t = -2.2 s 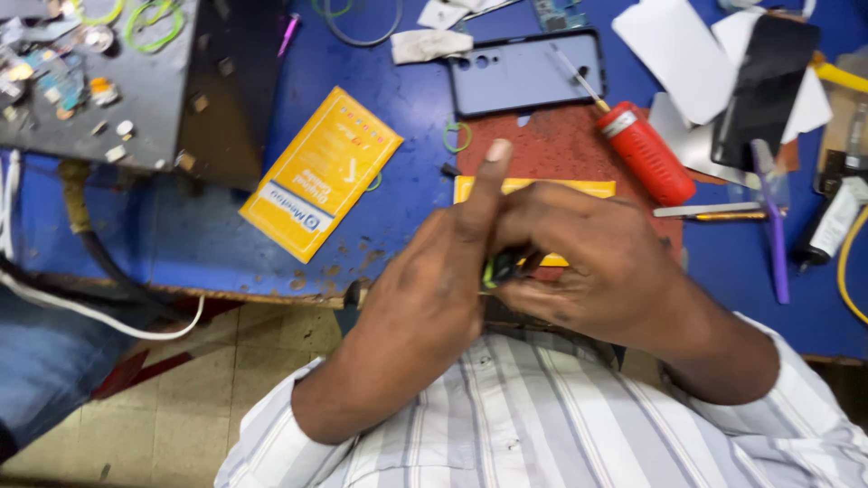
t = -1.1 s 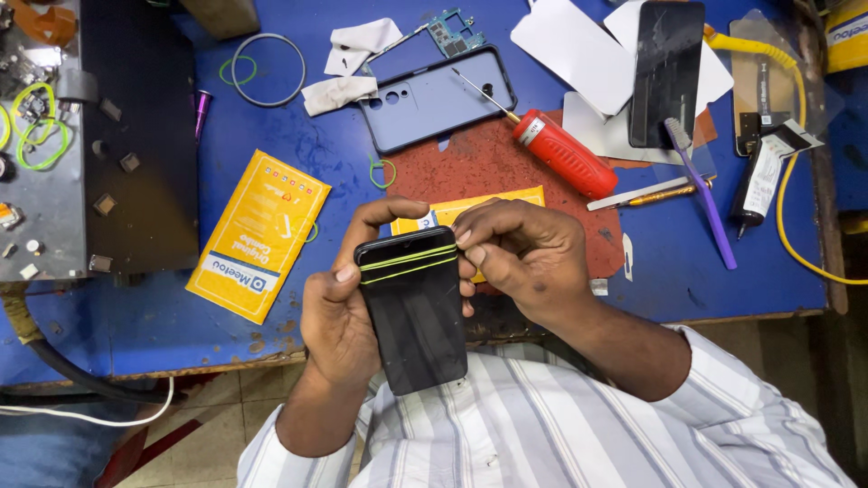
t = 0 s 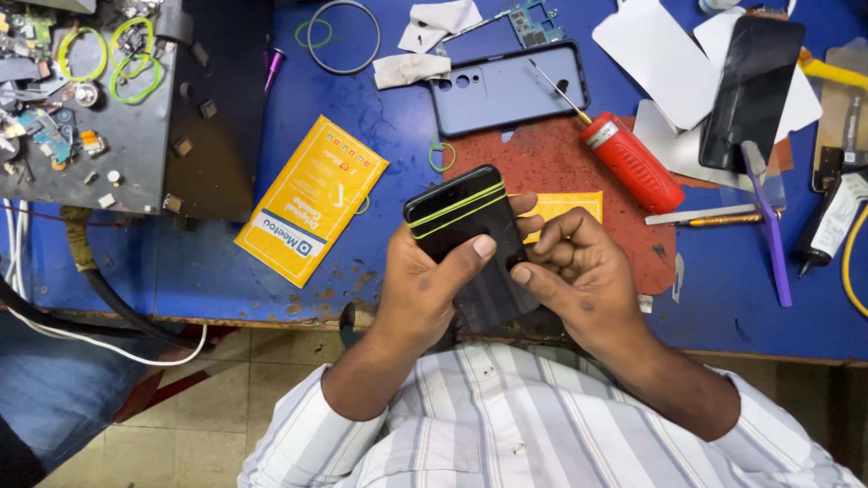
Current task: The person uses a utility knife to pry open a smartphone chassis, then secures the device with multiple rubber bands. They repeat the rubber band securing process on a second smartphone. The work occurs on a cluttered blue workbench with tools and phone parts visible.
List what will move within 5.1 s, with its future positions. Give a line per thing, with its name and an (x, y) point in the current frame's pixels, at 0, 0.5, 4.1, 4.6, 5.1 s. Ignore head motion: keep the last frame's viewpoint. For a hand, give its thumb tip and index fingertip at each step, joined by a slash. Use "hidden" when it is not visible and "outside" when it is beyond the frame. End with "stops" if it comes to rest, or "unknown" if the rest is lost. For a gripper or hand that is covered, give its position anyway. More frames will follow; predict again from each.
black smartphone: (473, 248) (451, 247) (430, 201) (433, 202) (458, 247)
yellow-green rubber band: (457, 210) (423, 208) (390, 164) (389, 163) (397, 226)
left hand: (487, 243)/(498, 195) (457, 239)/(465, 199) (427, 192)/(420, 161) (429, 191)/(420, 152) (437, 256)/(429, 218)
right hand: (526, 271)/(545, 249) (514, 304)/(527, 243) unknown

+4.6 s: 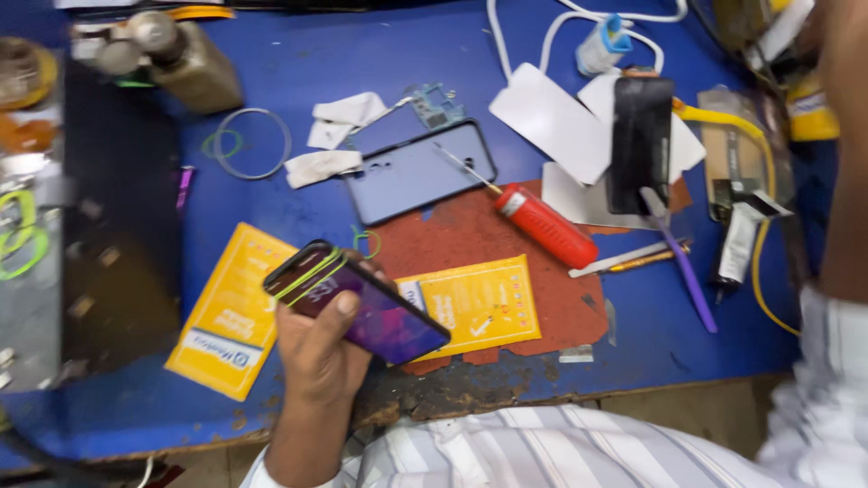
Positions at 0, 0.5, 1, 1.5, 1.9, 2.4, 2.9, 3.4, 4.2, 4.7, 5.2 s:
black smartphone: (358, 304) (385, 353) (378, 385) (359, 392) (359, 393) (386, 439) (356, 399) (268, 395) (340, 419) (416, 401) (429, 395)
yellow-green rubber band: (306, 275) (320, 345) (300, 385) (267, 399) (268, 399) (277, 417) (285, 433) (293, 449) (352, 465) (422, 452) hidden
green rubber band: (222, 144) (222, 144) (222, 144) (222, 144) (222, 144) (222, 144) (222, 144) (218, 143) (413, 333) (462, 339) (454, 346)
left hand: (350, 297)/(339, 255) (361, 374)/(348, 335) (382, 406)/(357, 366) (333, 407)/(336, 387) (332, 411)/(339, 387) outside/(341, 409) (360, 430)/(367, 381) (278, 389)/(293, 340) (357, 427)/(356, 385) (428, 405)/(421, 367) (429, 406)/(418, 382)
right hand: (700, 93)/(723, 31) (437, 372)/(431, 334) (422, 397)/(422, 366) (436, 392)/(433, 360) (439, 392)/(436, 363) (450, 449)/(435, 418) (340, 305)/(324, 281) (230, 141)/(240, 133) (425, 324)/(427, 321) (478, 381)/(460, 340) (466, 383)/(465, 358)

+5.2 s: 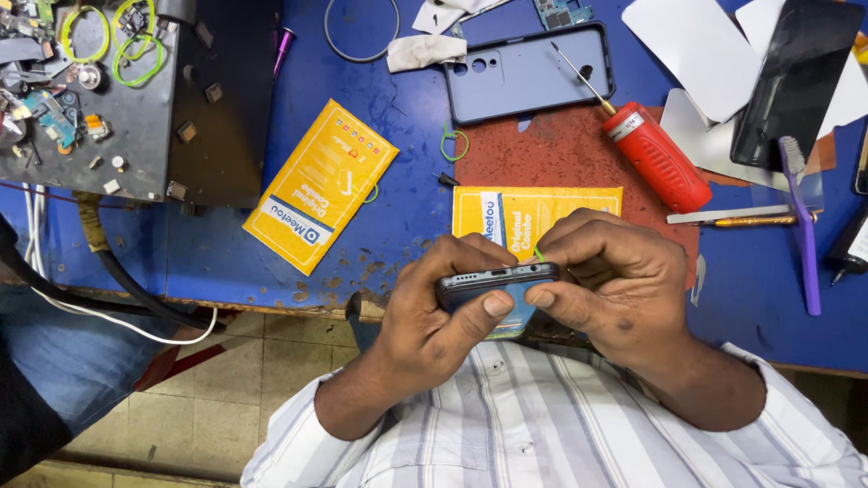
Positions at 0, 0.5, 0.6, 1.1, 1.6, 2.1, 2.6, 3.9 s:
black smartphone: (502, 294) (500, 293) (500, 293) (497, 291) (396, 227) (416, 144) (538, 302) (487, 234)
yellow-green rubber band: hidden hidden hidden hidden (458, 308) (511, 258) (597, 429) (520, 309)
green rubber band: (538, 252) (541, 254) (540, 254) (590, 237) (444, 217) (530, 209) (553, 233) (501, 229)
left hand: (505, 301)/(493, 279) (523, 307)/(505, 273) (522, 305)/(506, 274) (512, 301)/(503, 273) (364, 199)/(348, 177) (284, 44)/(285, 11) (483, 240)/(506, 167) (466, 185)/(464, 147)
right hand: (542, 293)/(545, 269) (542, 290)/(547, 267) (542, 292)/(547, 269) (573, 277)/(574, 208) (536, 326)/(549, 308) (709, 388)/(702, 392) (660, 278)/(643, 223) (576, 284)/(611, 229)

